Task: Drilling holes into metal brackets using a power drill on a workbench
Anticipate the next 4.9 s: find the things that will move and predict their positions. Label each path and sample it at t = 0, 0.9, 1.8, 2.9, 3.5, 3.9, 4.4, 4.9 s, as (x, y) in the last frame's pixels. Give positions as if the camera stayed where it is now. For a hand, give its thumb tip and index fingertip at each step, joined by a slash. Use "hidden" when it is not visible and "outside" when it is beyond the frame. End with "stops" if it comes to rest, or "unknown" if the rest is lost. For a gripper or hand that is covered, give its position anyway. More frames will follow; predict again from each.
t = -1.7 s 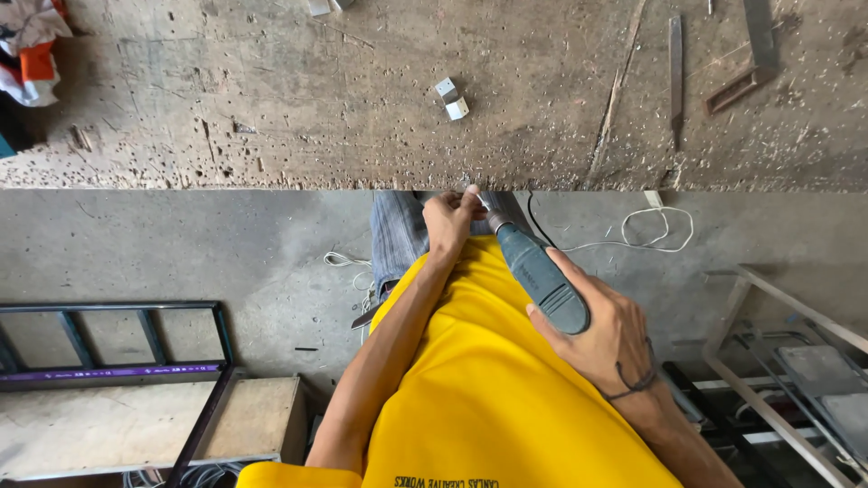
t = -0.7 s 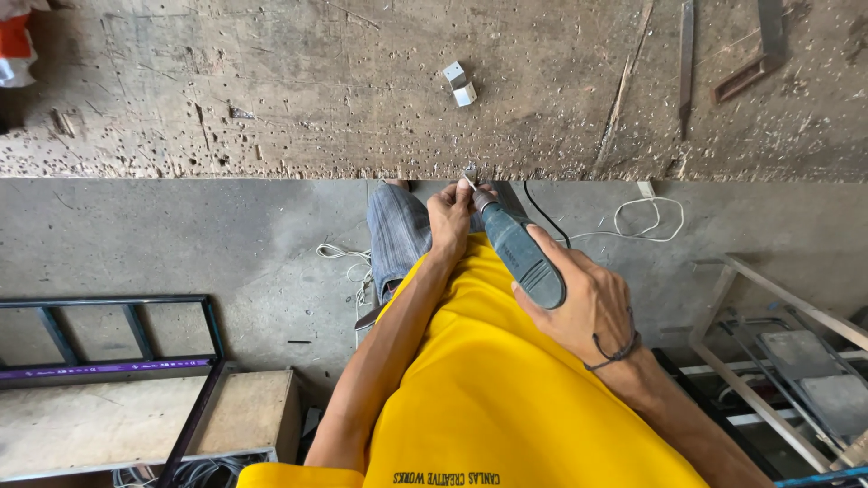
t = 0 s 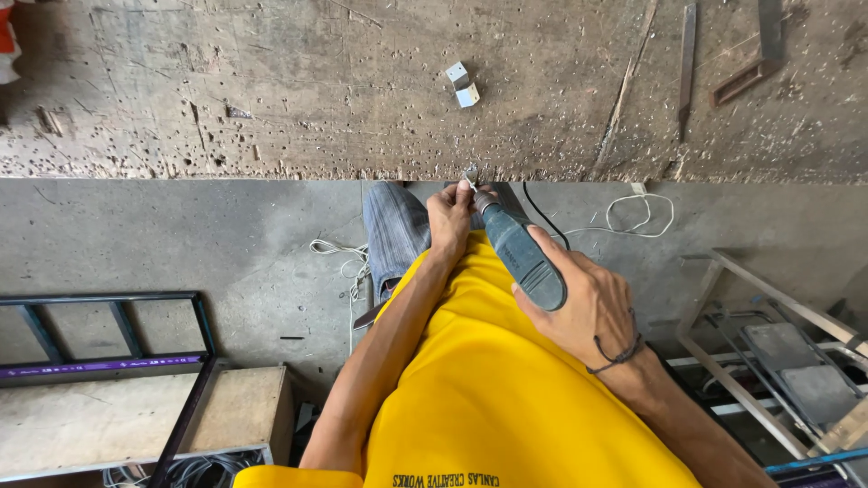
teal power drill: (519, 252) (495, 243) (498, 239) (496, 237) (590, 237) (618, 249) (630, 247) (575, 264)
small metal angle bracket: (469, 176) (474, 178) (475, 178) (475, 177) (469, 179) (450, 90) stops
small metal angle bracket: outside outside outside outside outside outside (393, 119) (455, 183)
left hand: (473, 174)/(486, 189) (479, 175)/(487, 186) (480, 173)/(490, 187) (480, 174)/(488, 188) (474, 178)/(475, 206) outside (396, 121)/(412, 116) (455, 186)/(451, 184)
right hand: (518, 289)/(531, 226) (493, 287)/(500, 213) (496, 282)/(504, 207) (502, 286)/(496, 208) (584, 278)/(607, 210) (611, 288)/(636, 224) (623, 285)/(647, 226) (575, 306)/(587, 243)

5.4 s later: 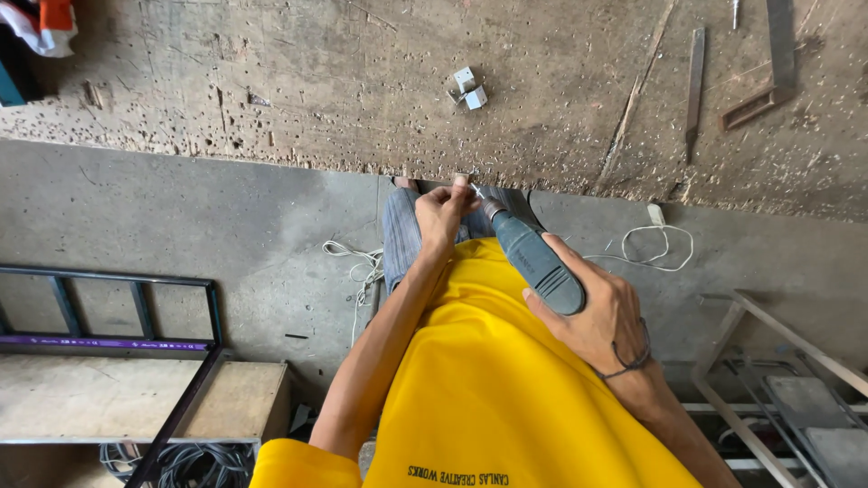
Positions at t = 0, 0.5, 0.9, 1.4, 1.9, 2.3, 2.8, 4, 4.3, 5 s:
teal power drill: (534, 259) (516, 250) (504, 250) (496, 243) (493, 242) (495, 243) (488, 229) stops
right hand: (534, 298)/(547, 238) (514, 288)/(527, 227) (504, 290)/(514, 226) (493, 283)/(508, 216) (488, 282)/(503, 217) (488, 281)/(504, 216) (478, 269)/(497, 200) (477, 271)/(494, 204) (478, 272)/(493, 204) (482, 274)/(486, 205)

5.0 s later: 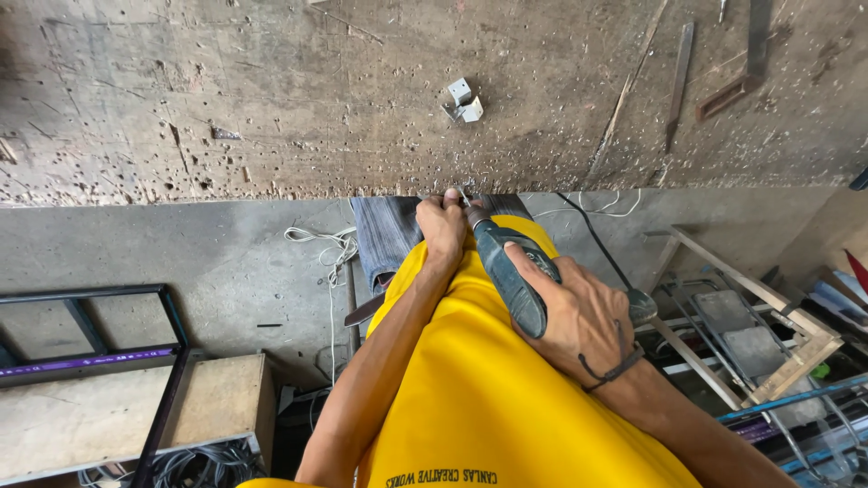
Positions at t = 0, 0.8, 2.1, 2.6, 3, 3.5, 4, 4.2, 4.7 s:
teal power drill: (511, 271) (516, 268) (550, 289) (519, 283) (514, 285) (503, 284) (483, 279) stops
small metal angle bracket: (458, 191) (461, 192) (441, 185) (441, 185) (440, 185) (443, 187) stops
right hand: (512, 314)/(509, 243) (522, 313)/(522, 247) (547, 324)/(560, 264) (518, 320)/(527, 259) (514, 322)/(521, 259) (504, 321)/(509, 255) (483, 322)/(484, 250) stops

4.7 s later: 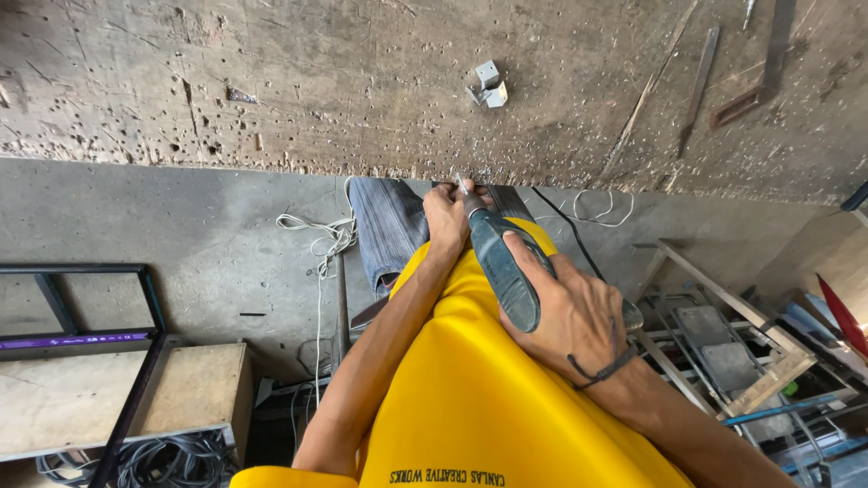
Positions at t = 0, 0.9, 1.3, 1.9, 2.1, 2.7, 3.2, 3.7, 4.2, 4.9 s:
teal power drill: (505, 264) (506, 263) (506, 264) (564, 272) (605, 278) (653, 307) (678, 299) (666, 276) (659, 269) (587, 270)
small metal angle bracket: (461, 180) (461, 180) (461, 180) (446, 179) (456, 175) (436, 95) stops
small metal angle bracket: outside outside outside outside outside outside outside outside (392, 83) (445, 176)
left hand: (474, 178)/(486, 192) (477, 178)/(488, 191) (476, 180)/(486, 193) (457, 193)/(461, 198) (467, 179)/(465, 193) (446, 58)/(453, 61) outside outside (408, 74)/(393, 59) (449, 183)/(424, 176)
right hand: (504, 309)/(507, 231) (509, 311)/(505, 233) (508, 314)/(506, 234) (559, 318)/(584, 241) (591, 322)/(625, 248) (635, 340)/(667, 281) (657, 326)/(691, 282) (652, 305)/(682, 259) (645, 298)/(674, 247) (582, 309)/(599, 252)

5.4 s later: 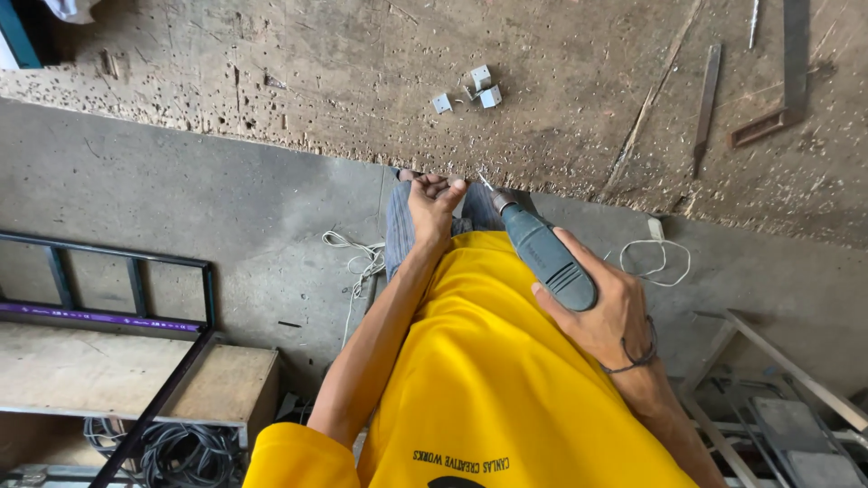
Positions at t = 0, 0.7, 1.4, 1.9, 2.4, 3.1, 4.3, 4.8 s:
teal power drill: (545, 255) (529, 249) (505, 243) (489, 234) (476, 221) (476, 222) (476, 228) (516, 227)
left hand: (461, 177)/(438, 177) (465, 173)/(457, 184) (461, 173)/(466, 184) (456, 169)/(465, 188) (457, 173)/(464, 193) (456, 175)/(463, 194) (457, 175)/(462, 194) (453, 169)/(466, 187)
right hand: (541, 294)/(559, 235) (524, 287)/(540, 225) (500, 281)/(516, 218) (480, 272)/(499, 206) (469, 261)/(484, 192) (471, 264)/(481, 195) (479, 274)/(476, 199) (509, 269)/(529, 202)

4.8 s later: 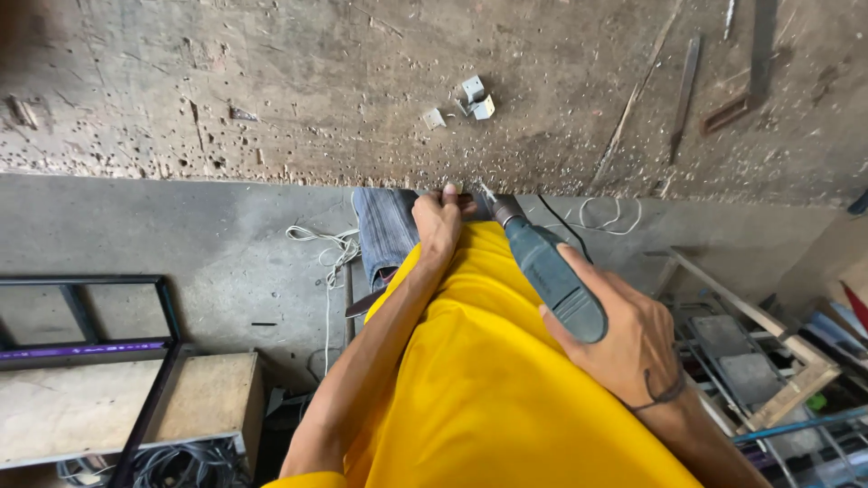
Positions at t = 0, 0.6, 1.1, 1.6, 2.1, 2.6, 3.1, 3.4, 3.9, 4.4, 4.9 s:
teal power drill: (552, 275) (544, 289) (521, 282) (518, 281) (501, 274) (489, 266) (490, 263) (491, 265) (490, 269) (536, 289) (601, 295)
small metal angle bracket: (453, 187) (457, 188) (455, 190) (455, 189) (456, 187) (455, 189) (457, 190) (456, 191) (456, 188) (462, 192) (488, 140)
left hand: (452, 187)/(465, 202) (460, 194)/(464, 203) (456, 191)/(460, 199) (457, 191)/(459, 197) (463, 189)/(462, 202) (467, 189)/(468, 210) (465, 191)/(464, 213) (465, 191)/(464, 212) (464, 188)/(468, 209) (464, 188)/(466, 210) (470, 129)/(449, 160)
right hand: (550, 317)/(564, 250) (536, 325)/(555, 265) (517, 316)/(532, 254) (513, 316)/(526, 252) (498, 313)/(509, 245) (487, 306)/(495, 233) (489, 306)/(494, 230) (494, 311)/(495, 234) (494, 315)/(488, 239) (536, 329)/(549, 259) (590, 331)/(616, 273)

